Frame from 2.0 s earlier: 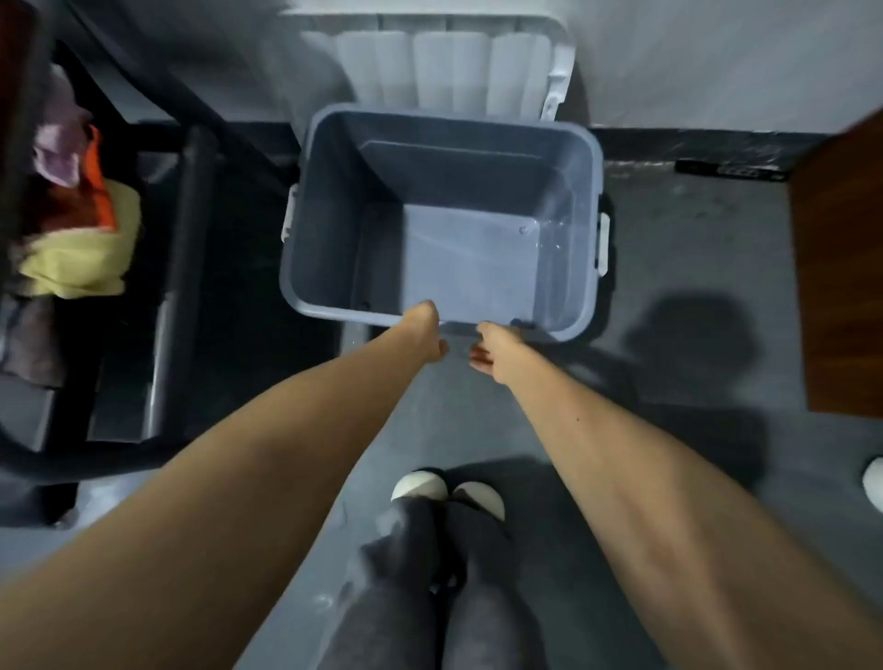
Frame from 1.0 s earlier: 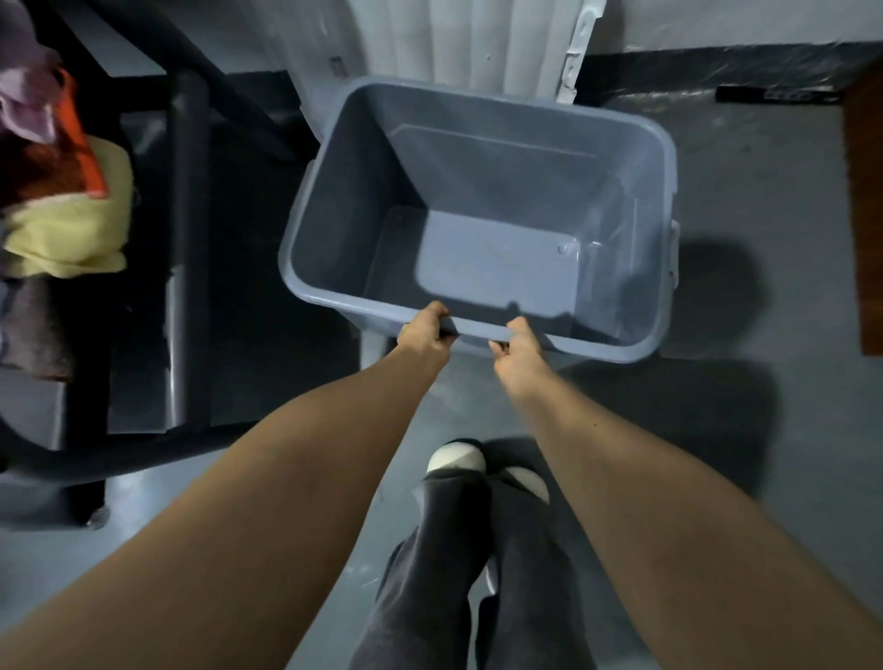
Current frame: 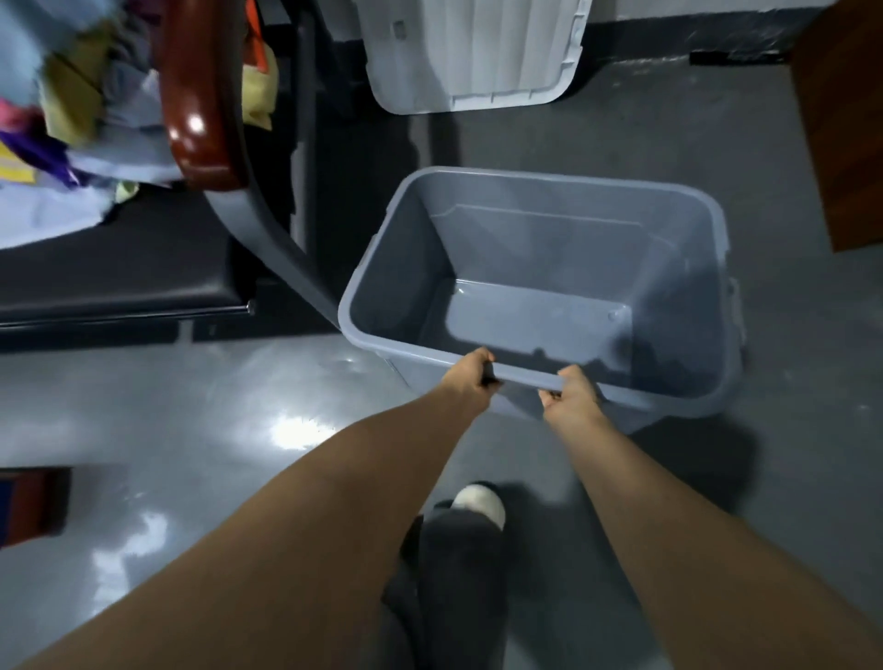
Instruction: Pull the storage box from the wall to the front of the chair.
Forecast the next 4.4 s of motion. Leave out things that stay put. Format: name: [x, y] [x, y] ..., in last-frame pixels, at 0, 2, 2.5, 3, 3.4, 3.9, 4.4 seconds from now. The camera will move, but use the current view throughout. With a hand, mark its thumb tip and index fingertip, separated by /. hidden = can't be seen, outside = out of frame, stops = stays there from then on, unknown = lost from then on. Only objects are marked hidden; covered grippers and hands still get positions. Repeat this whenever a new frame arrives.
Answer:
grey plastic storage box: [541, 297] [159, 431] [169, 439] [180, 448] stops
left hand: [492, 365]/[493, 364] [71, 549]/[46, 557] unknown
right hand: [561, 372]/[564, 375] [133, 541]/[126, 543] unknown

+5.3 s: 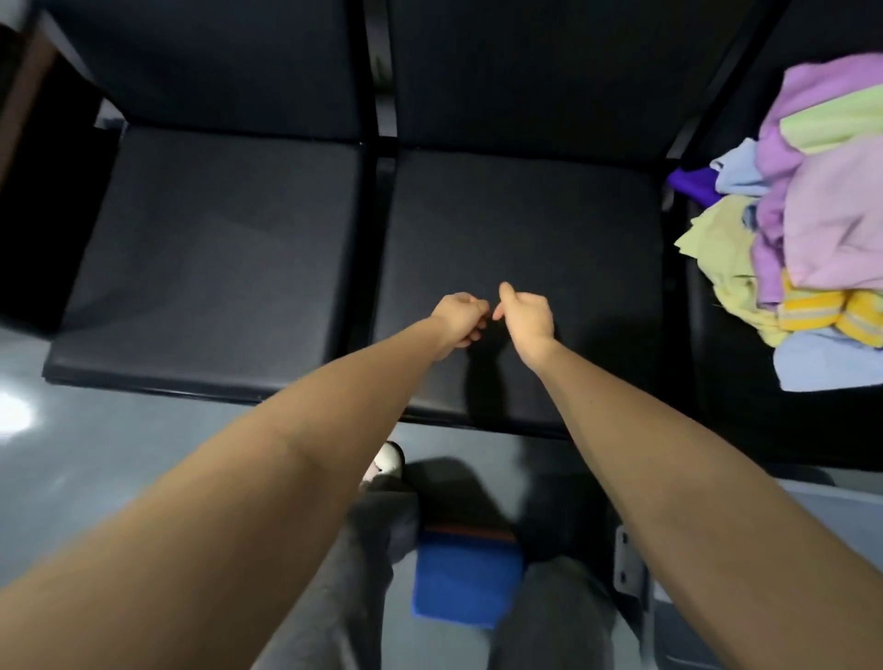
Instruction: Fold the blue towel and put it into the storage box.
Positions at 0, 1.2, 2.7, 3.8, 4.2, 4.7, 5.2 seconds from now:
small light blue towel: outside outside outside outside outside [725, 285] [545, 269]
pale pink towel: [837, 214] [837, 214] outside [838, 297] stops
left hand: [484, 304]/[486, 314] [602, 200]/[587, 223] [863, 252]/[865, 267] outside outside [716, 257]/[726, 266] [498, 237]/[500, 244]
right hand: [504, 284]/[495, 313] [638, 206]/[633, 205] outside outside outside [785, 281]/[780, 259] [607, 258]/[595, 246]

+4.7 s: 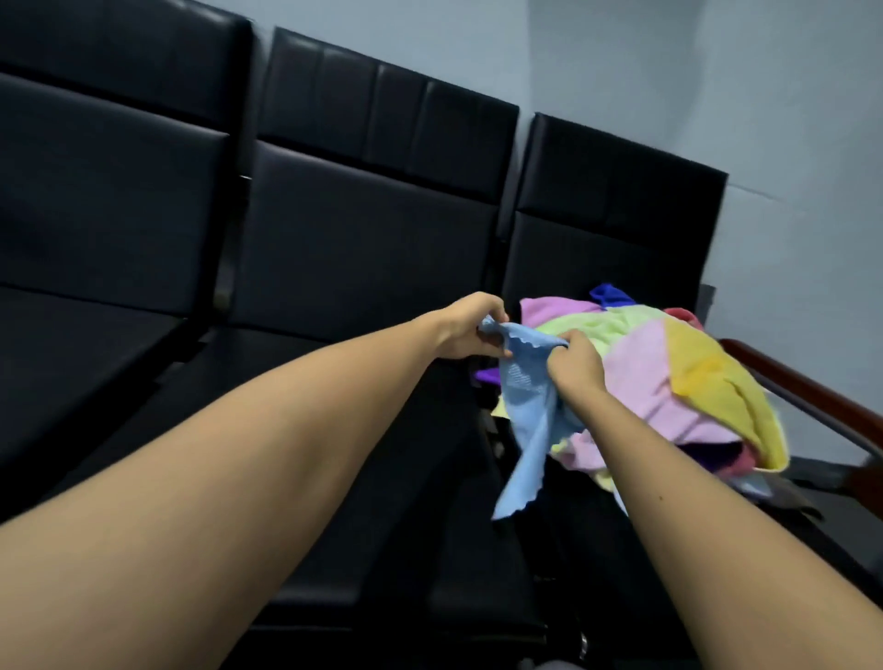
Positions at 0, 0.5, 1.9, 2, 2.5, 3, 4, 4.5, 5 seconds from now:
small light blue towel: [531, 401] [350, 399] [317, 446] [314, 440] [327, 417] [329, 419] [284, 433] [292, 422] [311, 417]
left hand: [500, 329]/[506, 323] [302, 331]/[303, 332] [287, 416]/[287, 415] [283, 406]/[282, 411] [285, 399]/[269, 393] [286, 395]/[273, 389] [244, 420]/[259, 411] [271, 459]/[281, 424] [296, 426]/[290, 422]
right hand: [562, 354]/[552, 345] [418, 371]/[407, 368] [333, 493]/[351, 463] [348, 478]/[362, 465] [375, 411]/[377, 417] [395, 418]/[406, 405] [355, 477]/[339, 438] [343, 433]/[337, 439] [362, 404]/[361, 417]

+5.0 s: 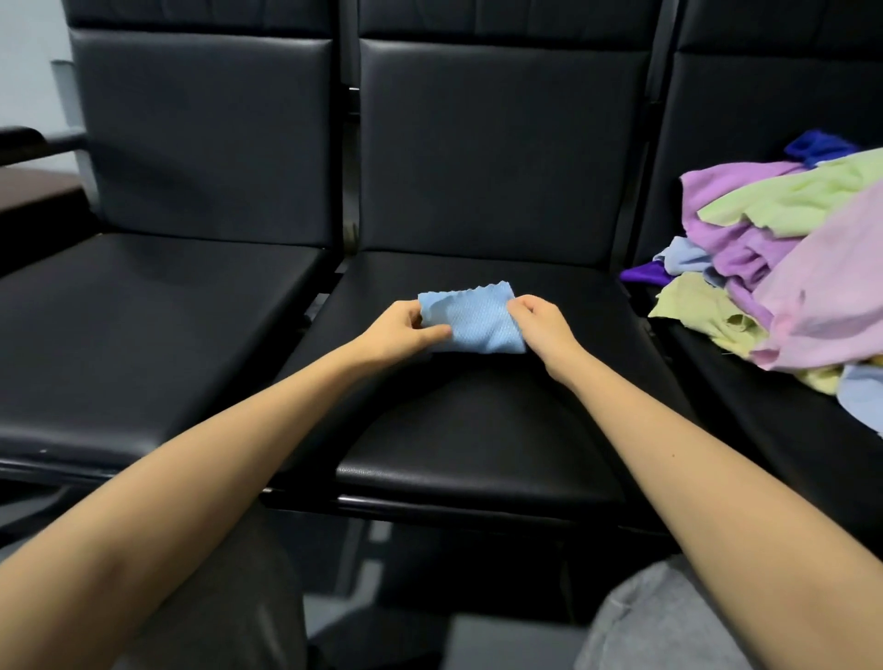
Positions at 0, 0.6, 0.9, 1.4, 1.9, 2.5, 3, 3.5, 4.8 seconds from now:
small light blue towel: [473, 321] [484, 334] [479, 337] [480, 329] [477, 334] [565, 340] outside outside outside
left hand: [452, 334]/[444, 332] [453, 318]/[450, 316] [454, 312]/[445, 318] [439, 304]/[438, 304] [454, 327]/[438, 325] [570, 331]/[564, 325] outside outside outside
right hand: [513, 309]/[516, 321] [512, 324]/[516, 318] [509, 326]/[524, 315] [515, 316]/[512, 317] [490, 339]/[495, 333] [606, 318]/[613, 324] outside outside outside

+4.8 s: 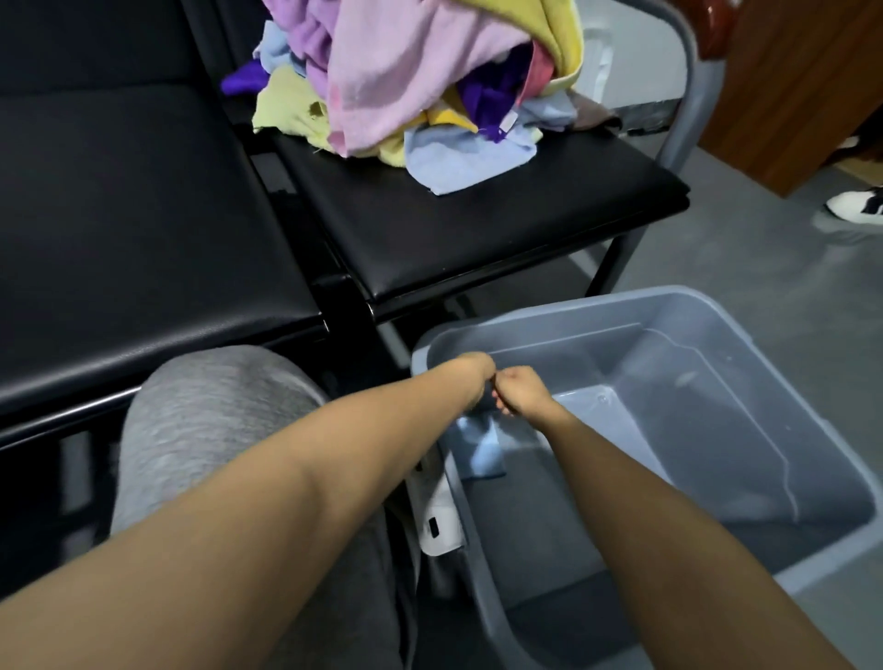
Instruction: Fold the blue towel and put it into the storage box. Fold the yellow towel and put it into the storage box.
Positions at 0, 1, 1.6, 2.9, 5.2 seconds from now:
yellow towel with white trim: [538, 25] [538, 25] outside [474, 157] [375, 58]
pale pink towel: [400, 62] [400, 62] [400, 62] outside outside
left hand: [480, 385]/[490, 390] outside outside [451, 53]/[439, 31] outside
right hand: [494, 381]/[495, 398] [475, 48]/[480, 33] outside/[509, 4] [444, 88]/[468, 156] outside

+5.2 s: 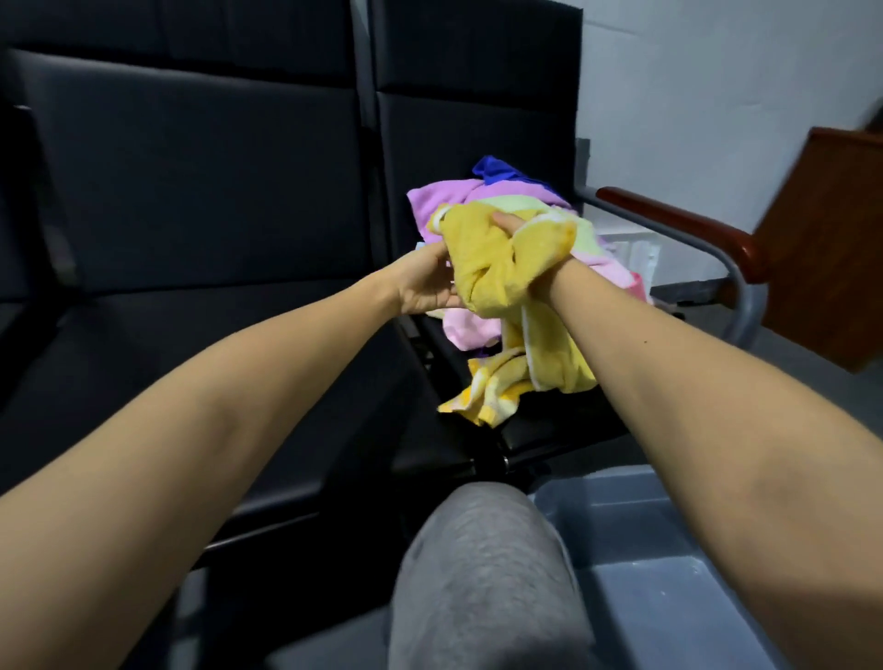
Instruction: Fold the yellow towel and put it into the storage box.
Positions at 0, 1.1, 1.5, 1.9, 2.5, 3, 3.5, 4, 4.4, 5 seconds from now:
yellow towel with white trim: [510, 283] [212, 333] [220, 334] [205, 330] [203, 346] [224, 283] [200, 267] [237, 348] [205, 197] [242, 327]
left hand: [466, 243]/[482, 259] [261, 374]/[255, 354] [182, 350]/[191, 318] [205, 353]/[214, 339] [192, 344]/[181, 354] [119, 255]/[149, 246] [67, 235]/[82, 220] [131, 362]/[157, 356] [82, 91]/[88, 68] [68, 344]/[112, 359]
right hand: [454, 262]/[425, 269] [261, 381]/[263, 332] [294, 350]/[285, 335] [239, 346]/[284, 377] [277, 374]/[272, 361] [298, 239]/[283, 243] [308, 211]/[292, 218] [332, 298]/[327, 309] [302, 105]/[302, 99] [365, 324]/[352, 327]

